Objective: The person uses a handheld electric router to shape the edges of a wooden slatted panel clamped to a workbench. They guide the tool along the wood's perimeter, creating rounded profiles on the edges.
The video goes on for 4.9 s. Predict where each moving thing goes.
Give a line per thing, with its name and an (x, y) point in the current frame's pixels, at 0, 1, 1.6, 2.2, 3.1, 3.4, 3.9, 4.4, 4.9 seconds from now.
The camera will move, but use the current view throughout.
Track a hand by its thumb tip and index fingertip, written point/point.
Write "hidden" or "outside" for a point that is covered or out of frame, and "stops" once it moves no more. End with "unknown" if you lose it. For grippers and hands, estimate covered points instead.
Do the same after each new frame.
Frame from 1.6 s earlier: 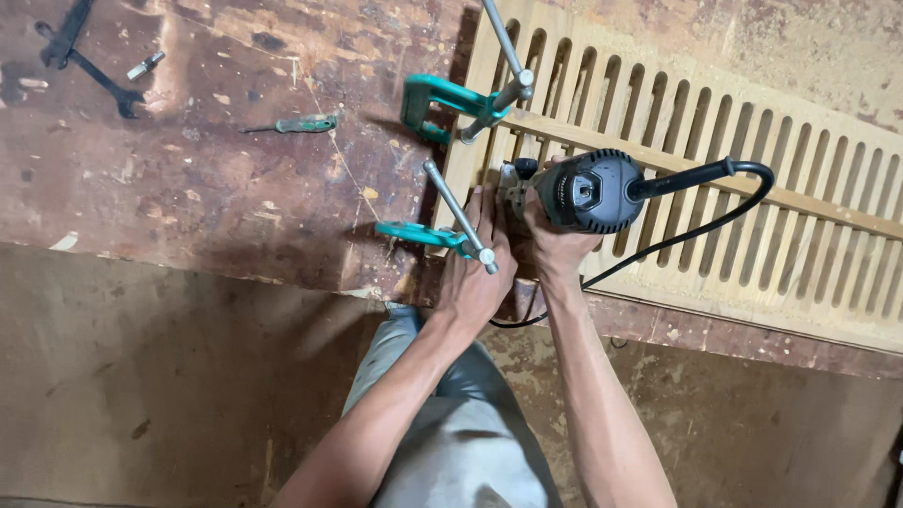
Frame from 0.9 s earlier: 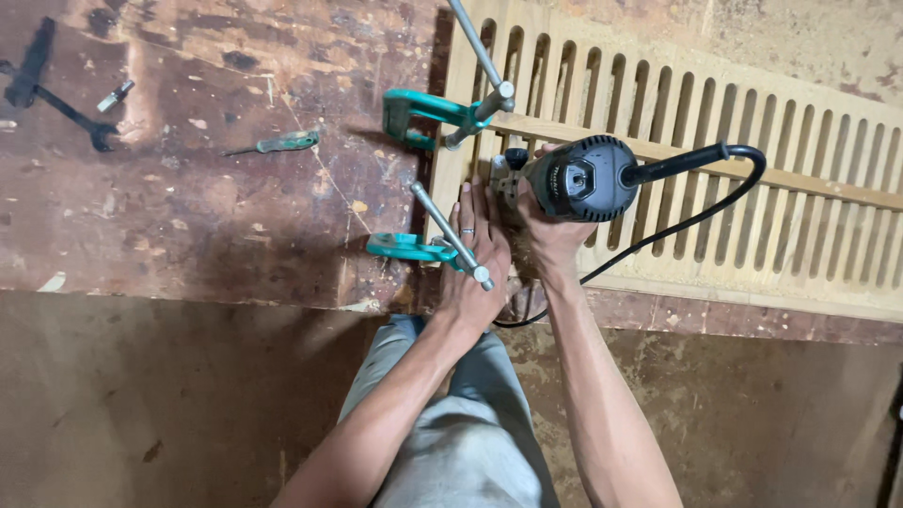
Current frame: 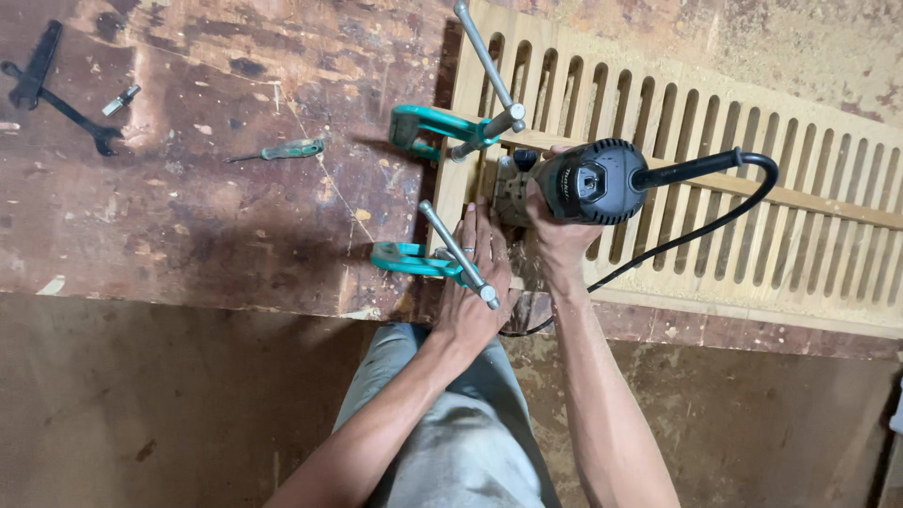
black and teal corded trim router: (576, 183) (581, 174) (581, 169) (586, 165) (580, 180) (575, 196) (577, 202) (573, 223) (577, 202)
left hand: (509, 286)/(496, 233) (507, 287)/(496, 221) (531, 284)/(497, 182) (535, 298)/(510, 184) (534, 297)/(501, 203) (536, 296)/(500, 220) (540, 296)/(503, 213) (539, 299)/(504, 228) (494, 306)/(494, 265)
right hand: (522, 174)/(555, 155) (529, 163)/(569, 136) (525, 159)/(562, 137) (519, 176)/(583, 139) (509, 187)/(564, 158) (514, 200)/(554, 176) (508, 206)/(544, 188) (505, 224)/(542, 209) (510, 207)/(546, 189)

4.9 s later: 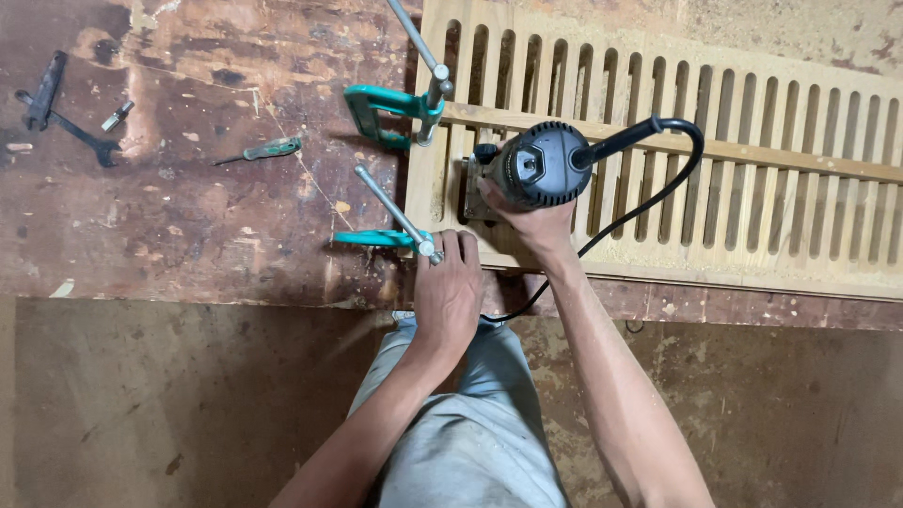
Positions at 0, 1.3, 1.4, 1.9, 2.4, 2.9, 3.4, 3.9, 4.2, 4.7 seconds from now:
black and teal corded trim router: (533, 169) (530, 201) (532, 204) (531, 202) (530, 218) (527, 218) (526, 216) (534, 182) (536, 151) (532, 135)
left hand: (472, 286)/(465, 242) (464, 272)/(452, 192) (466, 274)/(462, 192) (456, 270)/(464, 182) (454, 272)/(463, 185) (455, 268)/(467, 186) (454, 268)/(466, 183) (457, 269)/(461, 171) (452, 272)/(453, 165) (451, 267)/(450, 162)
right hand: (469, 181)/(500, 159) (474, 208)/(499, 183) (475, 212)/(502, 182) (475, 211)/(501, 181) (478, 219)/(507, 189) (476, 221)/(508, 190) (472, 213)/(504, 185) (481, 181)/(508, 154) (484, 158)/(514, 128) (474, 138)/(510, 103)

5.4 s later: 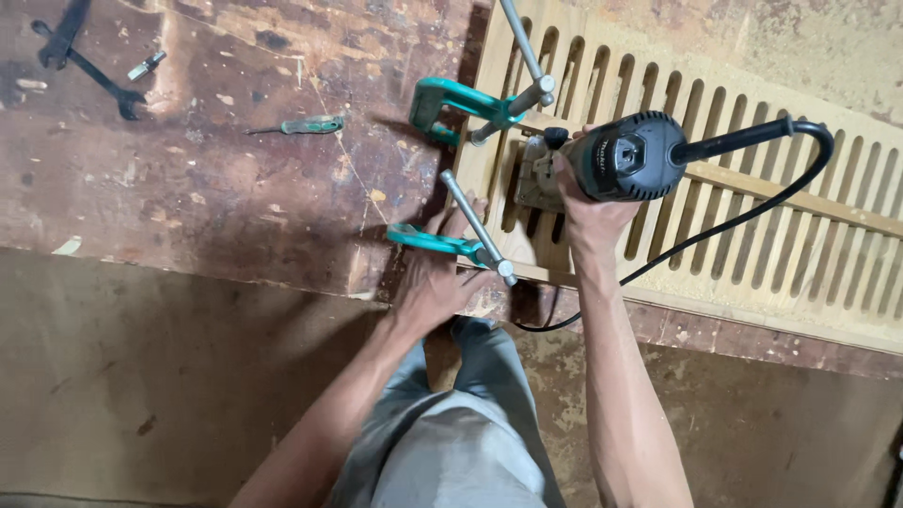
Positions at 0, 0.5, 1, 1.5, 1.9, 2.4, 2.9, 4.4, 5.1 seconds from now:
black and teal corded trim router: (610, 161) (598, 219) (585, 239) (593, 193) (597, 149) (612, 151) (601, 187) (607, 139) (597, 118)
left hand: (491, 277)/(482, 205) (496, 334)/(491, 309) (489, 313)/(500, 276) (530, 291)/(512, 221) (535, 283)/(521, 180) (536, 282)/(520, 176) (533, 280)/(522, 201) (538, 257)/(514, 184) (530, 221)/(522, 186)
right hand: (545, 154)/(591, 131) (541, 208)/(570, 193) (530, 225)/(559, 207) (539, 189)/(577, 172) (531, 147)/(597, 126) (539, 158)/(601, 119) (537, 170)/(574, 152) (568, 140)/(583, 127) (574, 104)/(582, 97)

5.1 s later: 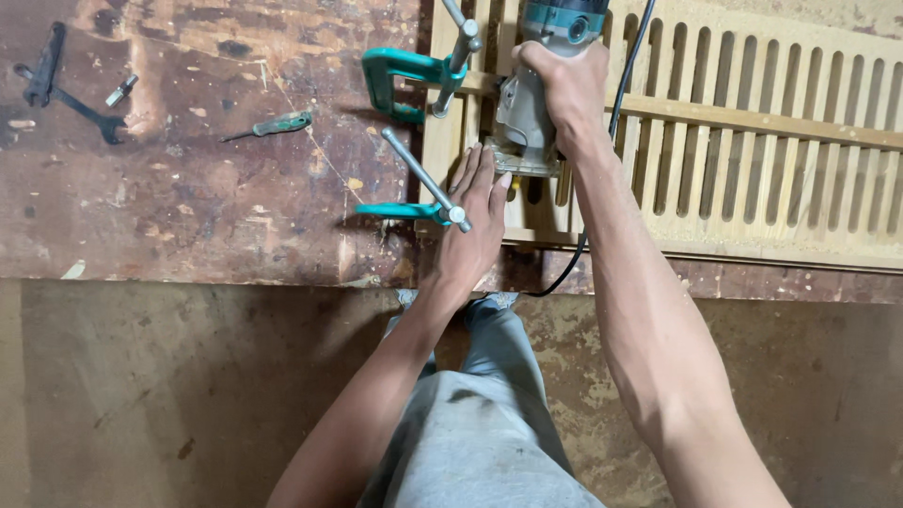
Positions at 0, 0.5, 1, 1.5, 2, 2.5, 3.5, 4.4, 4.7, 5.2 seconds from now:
black and teal corded trim router: (547, 68) (577, 75) (585, 79) (596, 94) (591, 147) (591, 151) (590, 133) (594, 105) (593, 104) (603, 108)
left hand: (502, 182)/(491, 150) (536, 177)/(515, 152) (538, 174)/(517, 145) (531, 197)/(516, 166) (513, 210)/(518, 165) (510, 210)/(514, 172) (505, 197)/(510, 166) (507, 170)/(513, 133) (508, 166)/(516, 133) (516, 168)/(523, 149)
right hand: (521, 56)/(531, 50) (545, 67)/(554, 63) (556, 61)/(588, 63) (556, 102)/(570, 87) (529, 147)/(561, 121) (532, 151)/(555, 133) (536, 133)/(559, 108) (537, 110)/(565, 83) (536, 105)/(571, 74) (540, 135)/(592, 89)

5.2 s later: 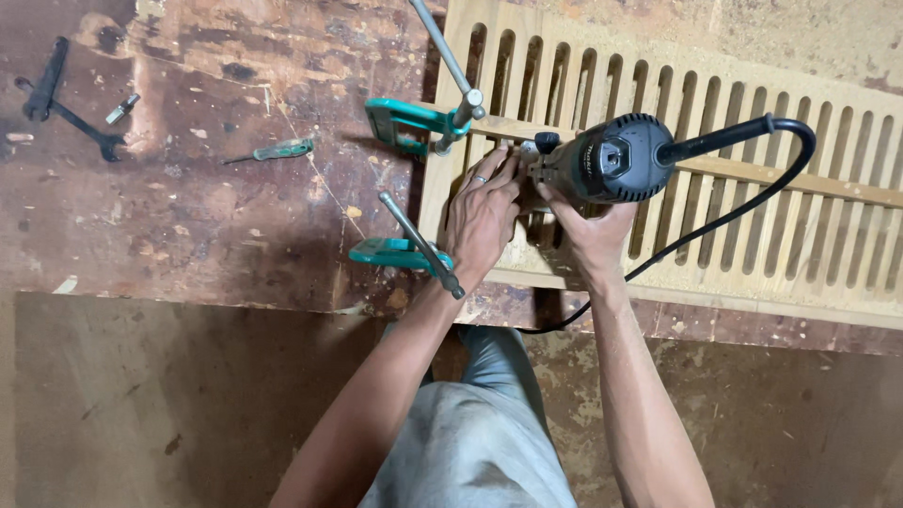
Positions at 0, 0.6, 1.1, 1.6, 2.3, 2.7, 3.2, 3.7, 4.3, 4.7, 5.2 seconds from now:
black and teal corded trim router: (604, 164) (596, 177) (593, 181) (589, 191) (591, 198) (588, 227) (590, 224) (587, 247) (590, 224) (589, 209) (586, 235)
left hand: (513, 209)/(522, 189) (521, 231)/(518, 193) (539, 276)/(539, 260) (484, 282)/(482, 263) (521, 295)/(520, 184) (525, 294)/(526, 191) (518, 291)/(524, 187) (516, 299)/(528, 197) (519, 284)/(512, 211) (537, 309)/(530, 289) (509, 292)/(512, 197)
right hand: (539, 185)/(594, 145) (544, 192)/(611, 159) (535, 201)/(595, 167) (543, 211)/(592, 180) (546, 217)/(607, 185) (540, 245)/(576, 209) (529, 236)/(572, 192) (531, 233)/(578, 191) (530, 235)/(565, 202) (541, 233)/(589, 197) (529, 244)/(569, 209)

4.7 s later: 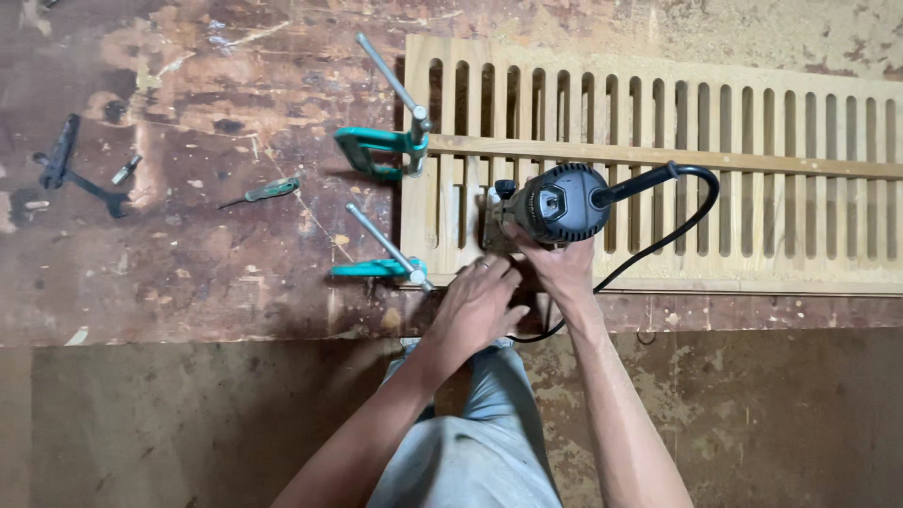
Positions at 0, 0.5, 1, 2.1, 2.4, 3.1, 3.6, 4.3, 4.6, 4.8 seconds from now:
black and teal corded trim router: (552, 206) (552, 230) (554, 238) (547, 238) (547, 240) (547, 220) (552, 184) (550, 214) (552, 195) (551, 200)
left hand: (520, 309)/(511, 291) (490, 296)/(480, 204) (489, 295)/(488, 216) (488, 297)/(485, 213) (489, 297)/(482, 211) (490, 293)/(475, 213) (490, 297)/(477, 220) (494, 297)/(478, 218) (500, 284)/(480, 207) (470, 227)/(477, 167)
right hand: (511, 235)/(549, 195) (501, 246)/(532, 209) (504, 251)/(523, 216) (500, 253)/(518, 221) (490, 252)/(513, 218) (484, 231)/(513, 197) (489, 207)/(527, 168) (487, 232)/(519, 194) (488, 207)/(522, 178) (487, 203)/(520, 178)

